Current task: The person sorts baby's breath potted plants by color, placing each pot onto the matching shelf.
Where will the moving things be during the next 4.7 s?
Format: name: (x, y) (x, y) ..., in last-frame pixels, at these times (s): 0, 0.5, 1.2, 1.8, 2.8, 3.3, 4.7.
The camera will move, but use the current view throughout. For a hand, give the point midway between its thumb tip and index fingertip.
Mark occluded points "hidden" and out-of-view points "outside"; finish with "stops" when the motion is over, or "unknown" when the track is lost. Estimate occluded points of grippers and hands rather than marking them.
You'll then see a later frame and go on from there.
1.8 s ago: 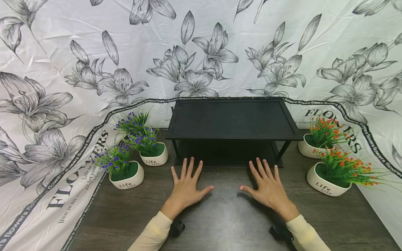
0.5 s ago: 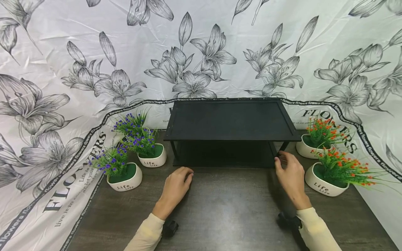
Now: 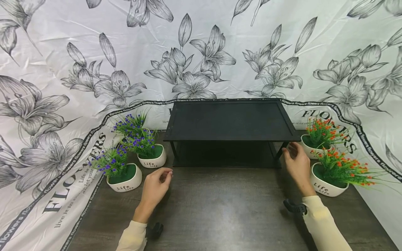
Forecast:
white pot with purple flowers: (122, 172) (122, 172) (122, 172) (122, 172) (126, 172) (127, 171) (154, 168)
left hand: (169, 173) (137, 178) (106, 181) (115, 176) (121, 179) (123, 178) (151, 174)

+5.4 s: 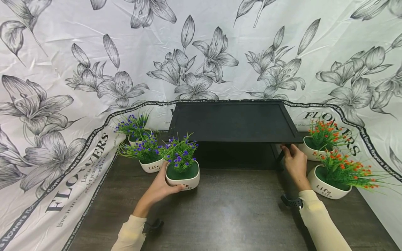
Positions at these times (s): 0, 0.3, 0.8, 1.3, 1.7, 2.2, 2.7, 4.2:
white pot with purple flowers: (182, 169) (192, 169) (209, 169) (227, 169) (238, 168) (243, 166) (248, 162) (256, 152)
left hand: (176, 173) (188, 174) (205, 173) (223, 173) (233, 171) (238, 169) (243, 164) (252, 150)

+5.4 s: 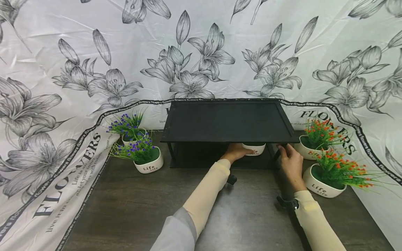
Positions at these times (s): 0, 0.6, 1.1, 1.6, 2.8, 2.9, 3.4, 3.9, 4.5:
left hand: (249, 144) (250, 144) (241, 145) (205, 154) (137, 161) (140, 161) (147, 161) (147, 162) (147, 165)

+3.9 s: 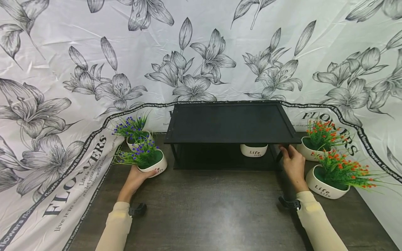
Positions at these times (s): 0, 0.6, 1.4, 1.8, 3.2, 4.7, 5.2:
white pot with purple flowers: (150, 158) (150, 161) (179, 166) (194, 166) (222, 159) (224, 150) (224, 150)
left hand: (151, 164) (151, 166) (180, 173) (193, 172) (220, 159) (220, 145) (220, 145)

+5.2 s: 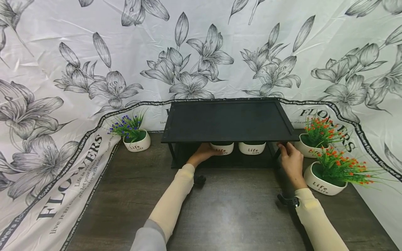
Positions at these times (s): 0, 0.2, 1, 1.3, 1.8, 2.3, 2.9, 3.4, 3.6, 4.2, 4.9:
white pot with purple flowers: (134, 135) (134, 135) (134, 135) (134, 135) (134, 135) (134, 135) (137, 137) (138, 138) (136, 140) (134, 142) (132, 149)
left hand: (218, 144) (214, 143) (179, 152) (161, 152) (132, 146) (125, 141) (132, 142) (134, 142) (133, 144) (130, 146) (131, 153)

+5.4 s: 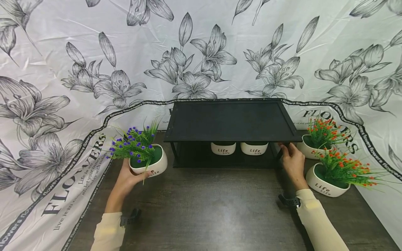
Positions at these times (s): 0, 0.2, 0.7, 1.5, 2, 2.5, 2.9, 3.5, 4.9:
white pot with purple flowers: (144, 155) (151, 158) (178, 164) (193, 163) (193, 160) (196, 156) (197, 152) (196, 148) (196, 148)
left hand: (142, 161) (149, 164) (177, 173) (190, 168) (189, 163) (191, 157) (192, 151) (190, 143) (185, 146)

